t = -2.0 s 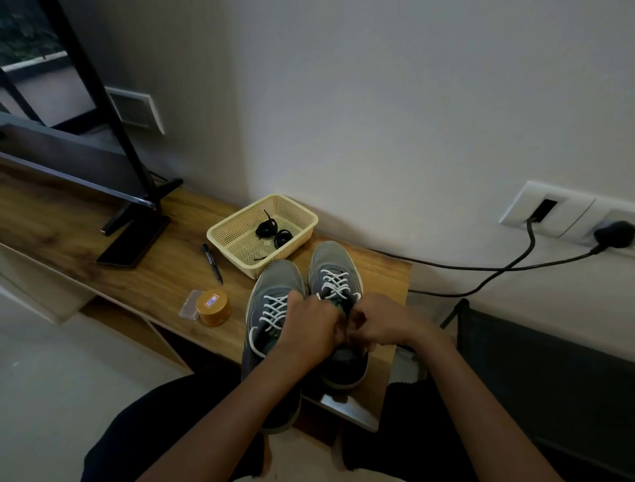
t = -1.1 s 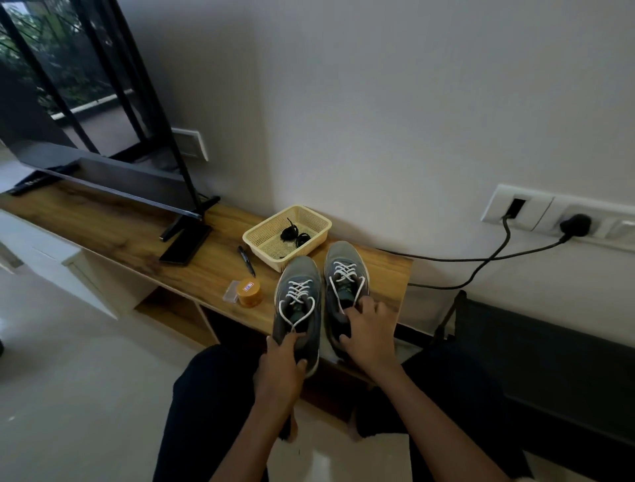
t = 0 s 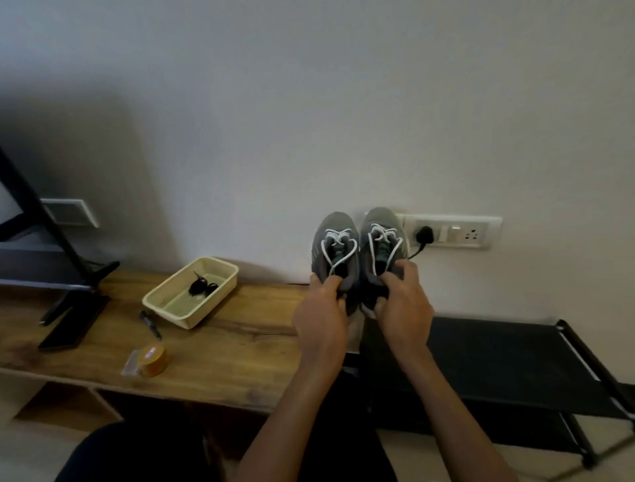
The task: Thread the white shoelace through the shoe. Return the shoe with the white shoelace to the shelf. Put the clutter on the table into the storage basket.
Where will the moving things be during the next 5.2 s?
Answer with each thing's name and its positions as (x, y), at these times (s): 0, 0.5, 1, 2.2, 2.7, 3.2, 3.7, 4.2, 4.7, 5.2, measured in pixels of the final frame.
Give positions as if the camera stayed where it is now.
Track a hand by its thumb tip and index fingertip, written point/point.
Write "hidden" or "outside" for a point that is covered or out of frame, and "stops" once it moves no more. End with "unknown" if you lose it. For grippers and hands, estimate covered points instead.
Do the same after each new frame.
grey sneaker with white laces: (335, 258) (411, 321) (413, 339) (410, 340) (396, 337) stops
grey sneaker with white laces: (383, 254) (456, 309) (454, 338) (454, 347) (460, 356) (460, 356) hidden hidden hidden hidden
cream plastic basket: (190, 291) (190, 291) (190, 291) (190, 291) (190, 291) (190, 291) (190, 291) (195, 292) (201, 301) (203, 304)
round orange jar: (152, 359) (152, 359) (152, 359) (152, 359) (152, 359) (152, 359) (152, 359) (152, 359) (157, 352) (182, 309)
left hand: (339, 293)/(342, 279) (425, 356)/(424, 334) (425, 364)/(424, 354) (423, 376)/(411, 358) (386, 305)/(388, 296) (219, 324)/(227, 320) (140, 338)/(144, 331) (139, 352)/(133, 344) (162, 358)/(149, 339) (195, 308)/(169, 284)
right hand: (384, 297)/(382, 283) (476, 375)/(468, 343) (466, 391)/(459, 368) (463, 387)/(467, 375) (403, 308)/(399, 308) (247, 307)/(243, 315) (186, 314)/(186, 306) (193, 310)/(196, 311) (213, 322)/(219, 319) (204, 297)/(200, 289)

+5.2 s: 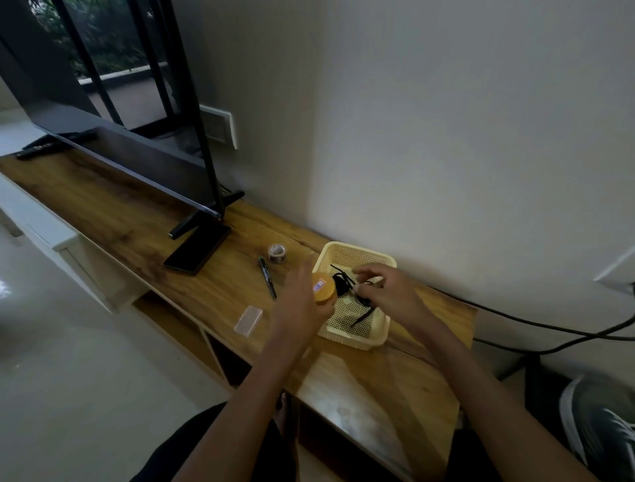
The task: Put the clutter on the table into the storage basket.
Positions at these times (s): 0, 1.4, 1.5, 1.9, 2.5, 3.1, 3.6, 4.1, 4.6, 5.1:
round orange jar: (321, 288) (328, 309) stops
small clear plastic case: (248, 320) (312, 265) (329, 269) (345, 273) (347, 298) (348, 321) stops
black marker pen: (268, 278) (268, 278) (268, 278) (268, 278) (268, 278) (268, 280) (273, 244) (384, 269) (381, 302) (381, 314)
left hand: (338, 293)/(313, 250) (319, 273)/(296, 242) (339, 275)/(309, 239) (362, 278)/(336, 242) (313, 294)/(308, 282) (269, 273)/(254, 287) (274, 247)/(271, 271) (374, 271)/(370, 289) (369, 301)/(379, 283) (363, 302)/(369, 288)
right hand: (353, 284)/(350, 270) (345, 258)/(343, 260) (339, 262)/(340, 258) (352, 270)/(354, 258) (352, 315)/(357, 319) (373, 272)/(370, 280) (391, 262)/(384, 266) (378, 260)/(385, 246) (377, 277)/(378, 262) (377, 288)/(380, 281)

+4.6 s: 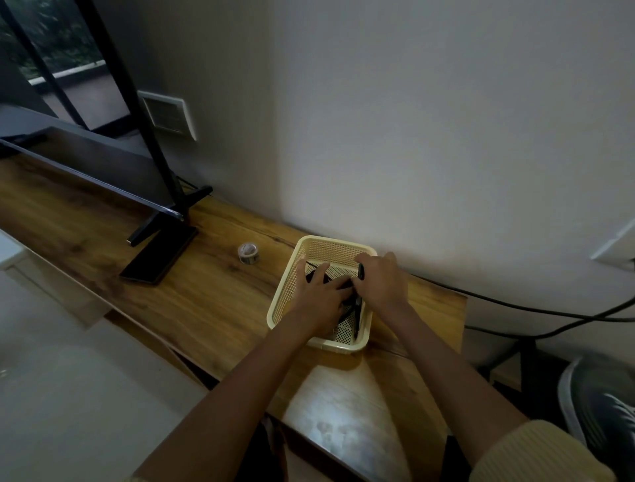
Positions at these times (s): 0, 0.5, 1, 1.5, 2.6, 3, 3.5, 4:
black marker pen: (358, 303) (357, 318) stops
small tape roll: (248, 252) (248, 252) (248, 252) (259, 264) (350, 252) (335, 264) (347, 273) (347, 273)
left hand: (348, 300)/(358, 279) (342, 301)/(349, 285) (253, 280)/(248, 253) (261, 279)/(244, 268) (319, 253)/(309, 221) (289, 261)/(292, 262) (279, 300)/(291, 277) (289, 289)/(303, 270)
right hand: (355, 272)/(357, 255) (357, 285)/(360, 275) (346, 267)/(344, 259) (359, 258)/(354, 255) (350, 252)/(351, 248) (336, 259)/(340, 264) (363, 294)/(361, 276) (369, 310)/(372, 296)

